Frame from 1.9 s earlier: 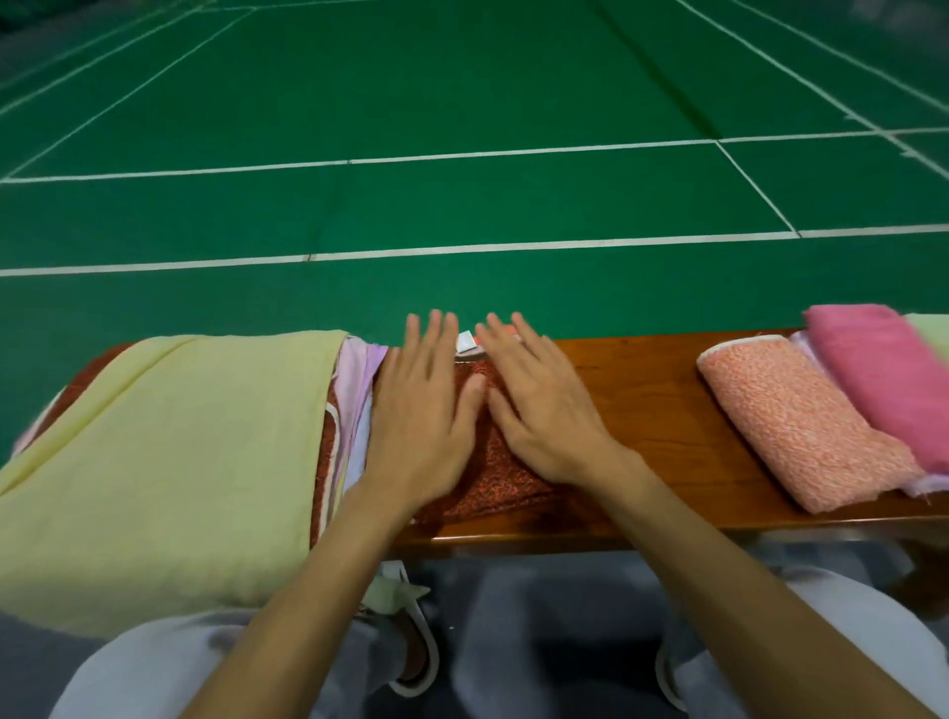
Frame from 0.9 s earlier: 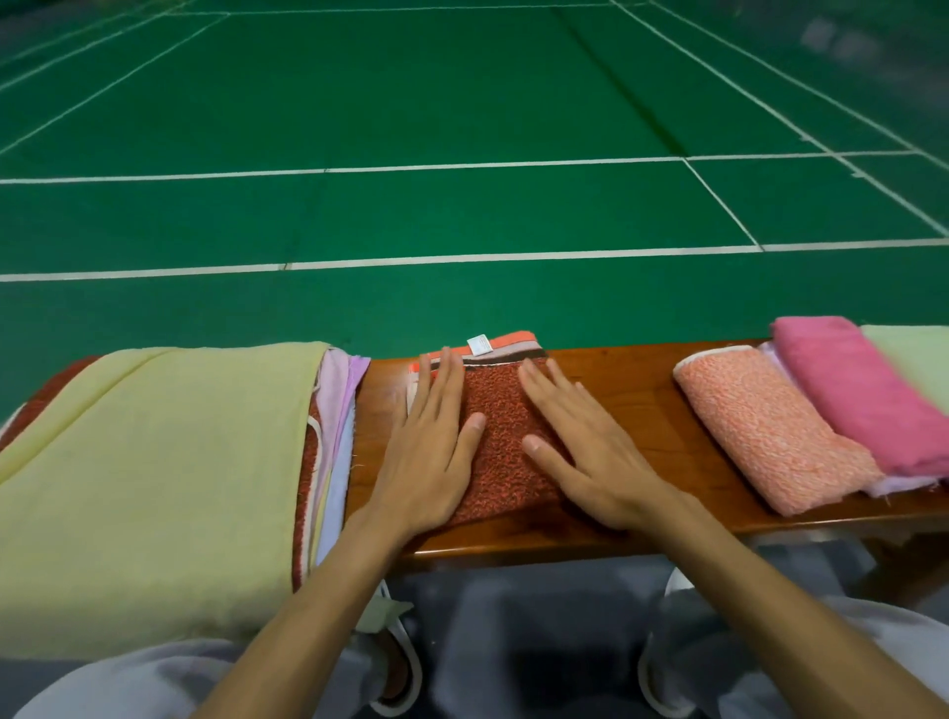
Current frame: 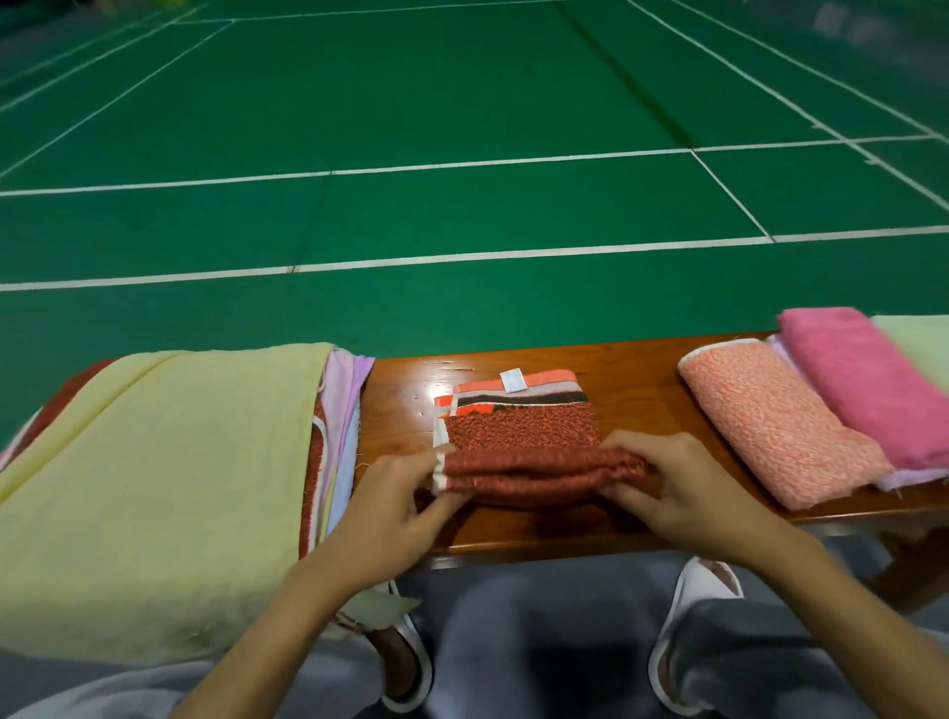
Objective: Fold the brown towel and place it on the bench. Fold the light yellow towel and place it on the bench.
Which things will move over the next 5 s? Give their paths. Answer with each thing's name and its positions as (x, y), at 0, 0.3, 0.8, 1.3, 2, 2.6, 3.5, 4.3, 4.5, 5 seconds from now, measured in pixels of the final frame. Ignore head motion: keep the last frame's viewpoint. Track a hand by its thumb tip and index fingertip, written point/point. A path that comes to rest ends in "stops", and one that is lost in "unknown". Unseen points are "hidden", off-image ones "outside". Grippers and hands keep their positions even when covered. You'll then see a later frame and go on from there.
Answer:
brown towel: (528, 449) (525, 423) (517, 421) (507, 418) (524, 426) (523, 426) (720, 382) (759, 403) (758, 397) (741, 371)
left hand: (477, 476)/(490, 464) (465, 399)/(468, 421) (456, 387)/(429, 378) (535, 431)/(529, 378) (473, 409)/(467, 372) (489, 392)/(437, 426) (705, 319)/(677, 300) (812, 402)/(796, 359) (803, 397)/(793, 358) (734, 389)/(708, 326)
right hand: (599, 485)/(591, 474) (571, 393)/(578, 409) (560, 376)/(590, 393) (516, 397)/(510, 364) (581, 414)/(574, 372) (566, 373)/(602, 406) (806, 372)/(798, 356) (819, 406)/(818, 344) (815, 400)/(810, 352) (781, 371)/(763, 314)

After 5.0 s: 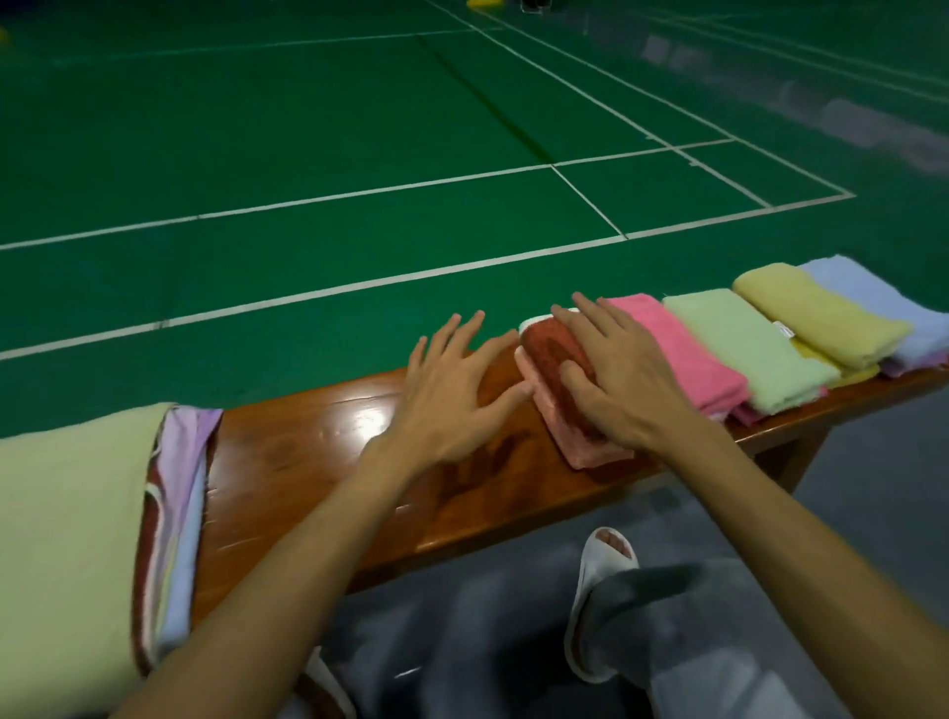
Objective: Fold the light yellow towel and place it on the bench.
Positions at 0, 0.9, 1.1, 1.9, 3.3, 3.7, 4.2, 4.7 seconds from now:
brown towel: (558, 363) hidden hidden (467, 384) stops
light yellow towel: (71, 549) outside outside (299, 523) (356, 493) (346, 495) (335, 501) (338, 488)
left hand: (530, 382)/(515, 329) outside outside (167, 454)/(166, 442) (291, 473)/(270, 426) (242, 473)/(195, 456) (235, 447)/(225, 471) (201, 464)/(210, 433)
right hand: (565, 360)/(556, 312) (96, 518)/(136, 508) (121, 511)/(121, 521) (455, 383)/(451, 388) (448, 427)/(466, 374) (465, 408)/(498, 389) (461, 398)/(466, 400) (497, 384)/(485, 345)

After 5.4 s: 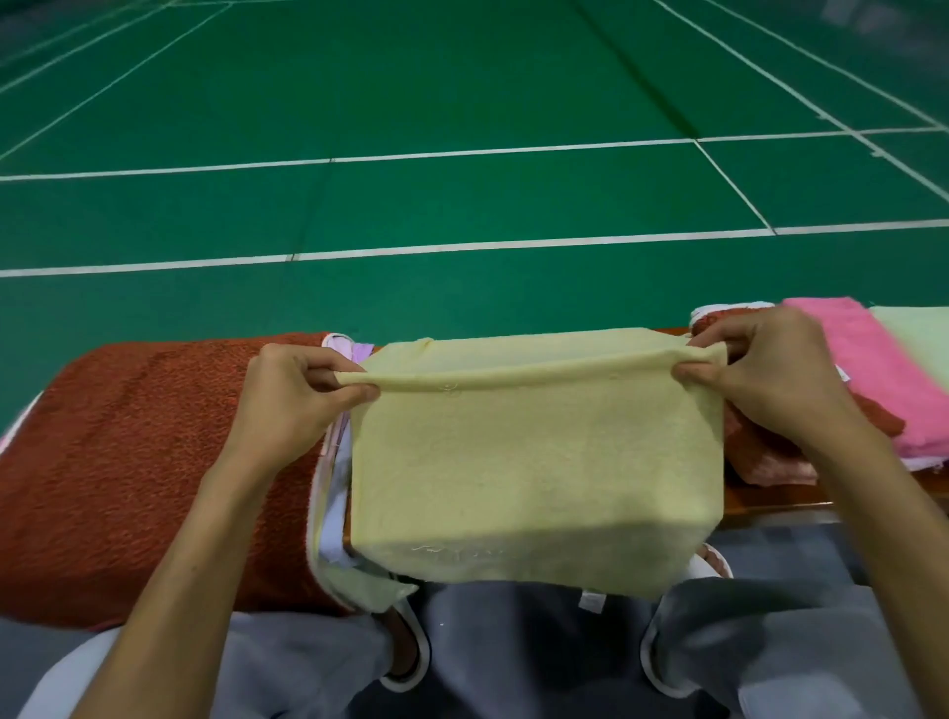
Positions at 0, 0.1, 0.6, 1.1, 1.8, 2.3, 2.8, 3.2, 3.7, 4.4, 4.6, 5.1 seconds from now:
light yellow towel: (534, 452) (536, 449) (527, 410) (532, 304) (534, 444) (518, 442) (518, 442) (521, 443) (530, 440) (520, 440) (521, 418) (506, 402)
left hand: (377, 395)/(368, 384) (377, 392)/(366, 380) (361, 272)/(352, 273) (331, 361)/(316, 353) (418, 458)/(378, 471) (489, 419)/(471, 372) (429, 410)/(391, 374) (403, 408)/(375, 417) (402, 410)/(387, 382) (367, 400)/(377, 363) (345, 380)/(353, 350) (338, 350)/(340, 322)
right hand: (674, 368)/(686, 345) (675, 363)/(692, 342) (679, 255)/(677, 253) (724, 285)/(730, 259) (659, 460)/(667, 454) (538, 433)/(539, 379) (609, 399)/(638, 362) (643, 390)/(657, 379) (634, 378)/(640, 360) (661, 337)/(639, 329) (685, 344)/(671, 309) (692, 344)/(687, 309)

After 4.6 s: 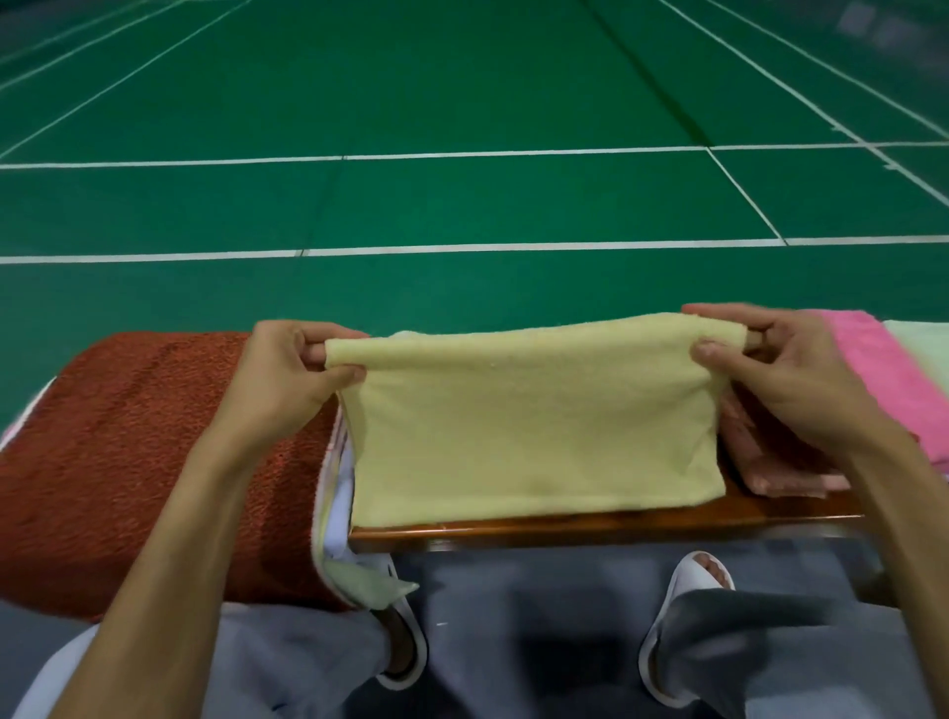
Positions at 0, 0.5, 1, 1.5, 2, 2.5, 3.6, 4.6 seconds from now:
light yellow towel: (531, 421) (517, 404) (525, 279) (528, 410) (523, 408) (532, 410) (524, 424) (504, 421)
left hand: (356, 377)/(364, 347) (350, 346)/(354, 318) (331, 295)/(330, 268) (407, 392)/(388, 412) (493, 405)/(472, 354) (472, 394)/(440, 347) (502, 304)/(544, 334) (494, 388)/(494, 340)
right hand: (698, 352)/(685, 317) (705, 352)/(701, 317) (721, 288)/(734, 263) (673, 386)/(672, 379) (551, 401)/(555, 353) (618, 381)/(670, 351) (499, 371)/(520, 310) (514, 384)/(518, 329)

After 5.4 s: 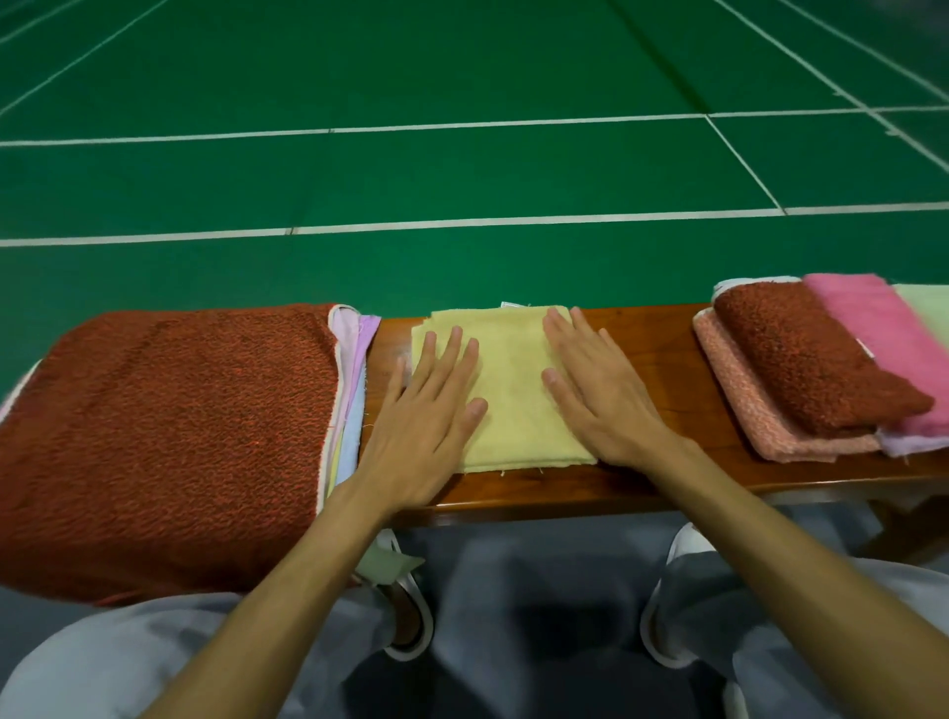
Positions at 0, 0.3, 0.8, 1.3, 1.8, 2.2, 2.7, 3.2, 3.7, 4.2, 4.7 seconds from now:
light yellow towel: (512, 390) (501, 403) (517, 412) (515, 388) (509, 386) (509, 381) (515, 382) (567, 346) (665, 323) outside outside
left hand: (481, 397)/(473, 339) (476, 527)/(480, 408) (458, 426)/(460, 434) (451, 356)/(437, 388) (519, 407)/(516, 358) (462, 365)/(453, 334) (489, 362)/(430, 376) (506, 326)/(487, 310) (551, 322)/(577, 315) (910, 227)/outside outside
right hand: (547, 368)/(551, 315) (543, 519)/(536, 403) (585, 433)/(586, 437) (560, 348)/(581, 380) (533, 404)/(510, 348) (549, 375)/(543, 333) (548, 355)/(590, 375) (603, 333)/(624, 300) (683, 303)/(702, 243) outside outside

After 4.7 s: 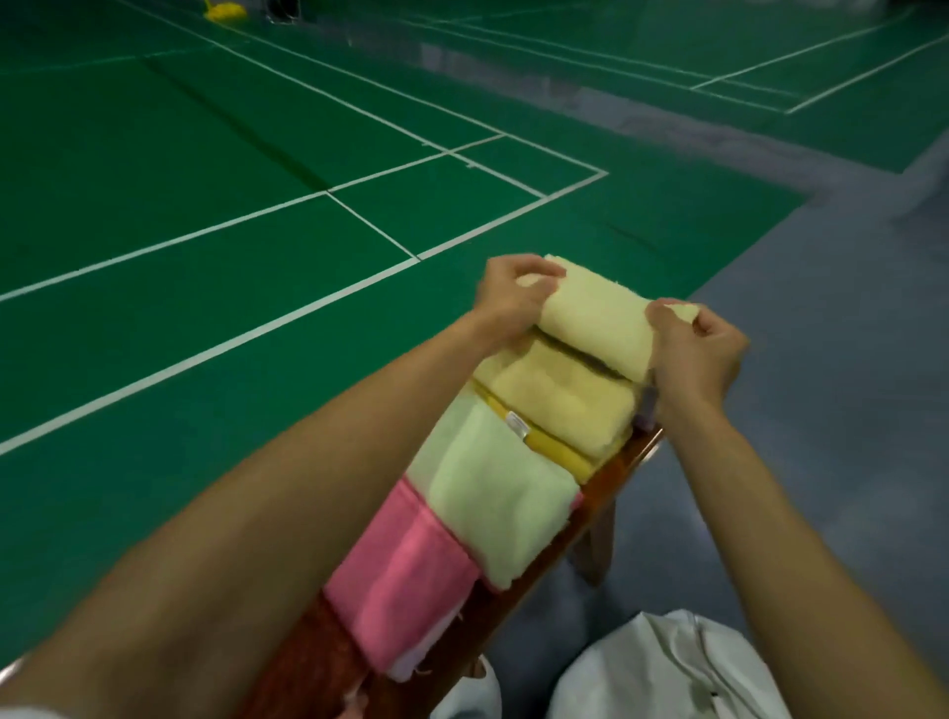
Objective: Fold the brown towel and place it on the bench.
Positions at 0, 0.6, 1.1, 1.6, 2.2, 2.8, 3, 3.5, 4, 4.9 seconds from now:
light yellow towel: (601, 314) (613, 332) (608, 420) hidden hidden hidden hidden hidden hidden hidden
left hand: (551, 286)/(562, 279) (573, 315)/(582, 298) (31, 646)/(90, 527) unknown
right hand: (657, 310)/(652, 317) (660, 325)/(692, 309) (99, 631)/(189, 467) unknown

